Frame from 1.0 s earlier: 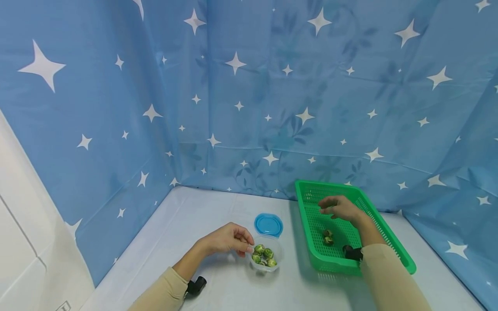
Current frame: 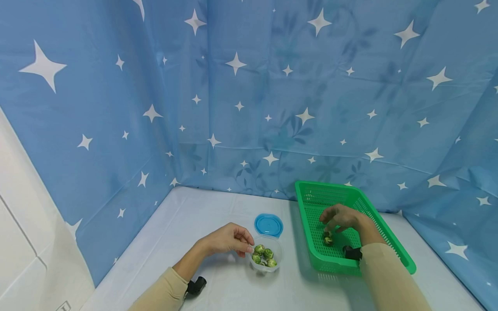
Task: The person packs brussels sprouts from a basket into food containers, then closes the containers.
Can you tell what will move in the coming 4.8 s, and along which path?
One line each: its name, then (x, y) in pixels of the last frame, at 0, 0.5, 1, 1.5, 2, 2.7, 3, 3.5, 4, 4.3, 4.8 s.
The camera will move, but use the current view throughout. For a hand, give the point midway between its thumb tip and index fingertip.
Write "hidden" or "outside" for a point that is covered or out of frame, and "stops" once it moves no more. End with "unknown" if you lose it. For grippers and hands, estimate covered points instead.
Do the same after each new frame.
large green brussels sprout: (327, 234) (327, 234) (327, 233) (327, 233) (327, 232) (323, 226) (321, 218) (317, 204) (309, 189) (304, 184) (299, 183)
right hand: (328, 228) (330, 233) (331, 234) (331, 235) (330, 233) (326, 227) (323, 219) (319, 203) (312, 190) (307, 187) (303, 187)

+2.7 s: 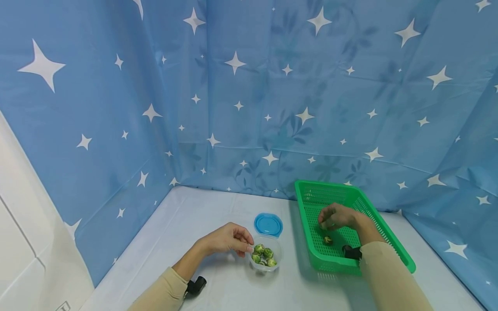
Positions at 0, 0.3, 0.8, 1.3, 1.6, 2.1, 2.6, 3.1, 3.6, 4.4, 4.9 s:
large green brussels sprout: (323, 225) (320, 218) (317, 203) (309, 189) (304, 184) (298, 183) (296, 189) (292, 198) (289, 202) (279, 220) (278, 227)
right hand: (326, 226) (323, 218) (319, 203) (311, 190) (307, 187) (303, 187) (302, 194) (297, 201) (294, 204) (283, 220) (282, 225)

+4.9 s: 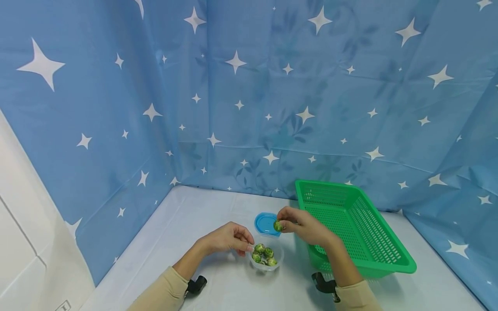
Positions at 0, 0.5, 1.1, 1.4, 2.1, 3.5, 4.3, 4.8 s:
large green brussels sprout: (278, 226) (275, 234) (274, 238) (273, 242) (275, 247) (274, 253) stops
right hand: (283, 224) (278, 232) (277, 237) (277, 240) (276, 243) (276, 247) (277, 237) (276, 231)

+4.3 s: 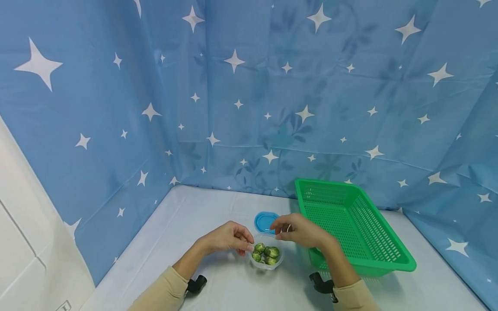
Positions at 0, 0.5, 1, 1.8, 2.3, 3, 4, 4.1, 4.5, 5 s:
right hand: (277, 236) (276, 230) (284, 214) (294, 190) (310, 180) (316, 185) (319, 200) (319, 203) (320, 210) (323, 219)

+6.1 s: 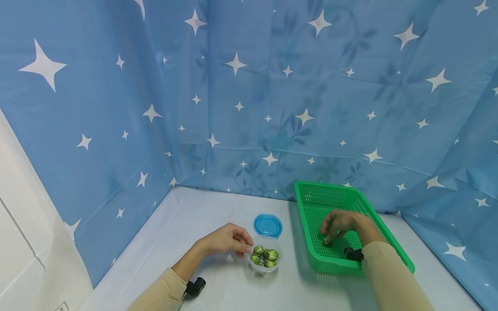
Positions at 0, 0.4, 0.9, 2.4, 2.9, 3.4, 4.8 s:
small green brussels sprout: (327, 242) (327, 241) (326, 240) (317, 214) (310, 197) (302, 180) (289, 199)
right hand: (330, 239) (332, 241) (333, 241) (320, 215) (315, 197) (306, 184) (295, 202)

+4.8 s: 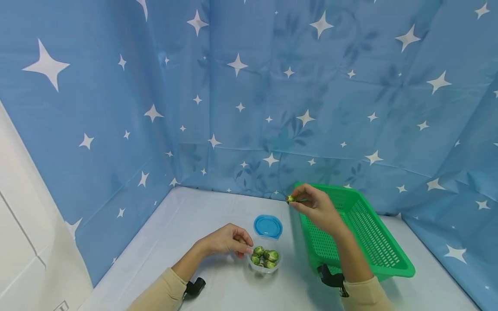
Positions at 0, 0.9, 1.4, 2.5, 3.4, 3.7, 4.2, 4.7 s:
small green brussels sprout: (290, 200) (286, 210) (282, 218) (276, 231) (269, 241) (268, 243) (266, 246) (265, 250)
right hand: (296, 202) (293, 212) (287, 221) (281, 235) (273, 243) (272, 246) (270, 250) (268, 253)

